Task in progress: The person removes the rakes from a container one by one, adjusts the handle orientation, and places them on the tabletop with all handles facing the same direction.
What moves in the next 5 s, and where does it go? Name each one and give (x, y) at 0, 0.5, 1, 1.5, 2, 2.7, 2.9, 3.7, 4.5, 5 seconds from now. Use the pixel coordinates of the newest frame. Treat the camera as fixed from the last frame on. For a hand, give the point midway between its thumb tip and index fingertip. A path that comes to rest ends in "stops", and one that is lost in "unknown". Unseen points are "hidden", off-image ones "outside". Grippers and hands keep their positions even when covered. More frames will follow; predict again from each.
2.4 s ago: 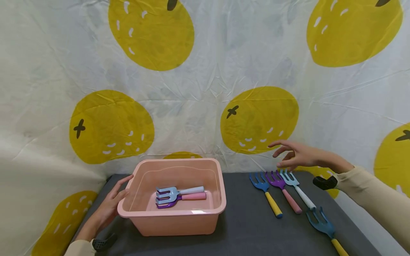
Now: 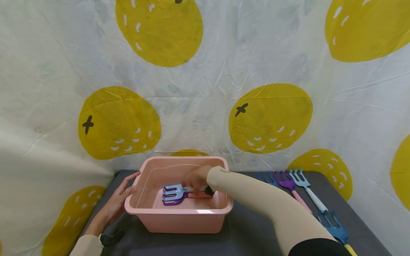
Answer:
light blue hand rake with pale handle: (184, 191) (186, 191) (186, 191) (184, 180) (195, 165) (246, 156) (261, 163) (309, 201) (328, 234) (330, 238)
right hand: (193, 192) (196, 194) (195, 194) (192, 184) (205, 171) (253, 166) (269, 173) (317, 215) (336, 252) outside

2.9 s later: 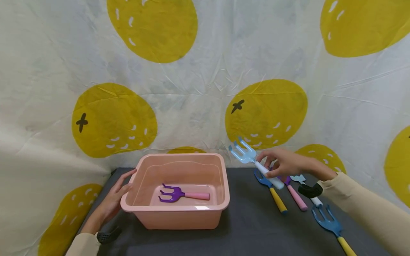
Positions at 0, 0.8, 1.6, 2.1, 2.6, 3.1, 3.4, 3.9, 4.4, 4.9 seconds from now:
light blue hand rake with pale handle: (256, 164) (306, 199) (324, 235) (324, 238) (324, 239) (332, 248) stops
right hand: (265, 170) (312, 211) (330, 246) (330, 250) (330, 250) (314, 211) (295, 189) (260, 164) (218, 160) (190, 175)

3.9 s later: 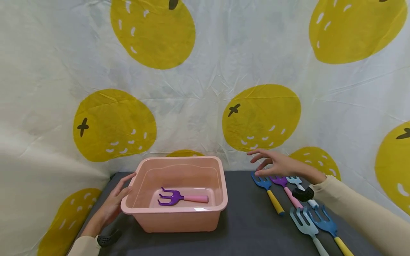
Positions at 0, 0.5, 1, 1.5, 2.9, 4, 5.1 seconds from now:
purple hand rake with pink handle: (183, 198) (183, 198) (183, 198) (183, 198) (179, 193) (202, 164) (266, 197)
right hand: (256, 165) (216, 162) (188, 177) (185, 191) (189, 195) (210, 170) (274, 203)

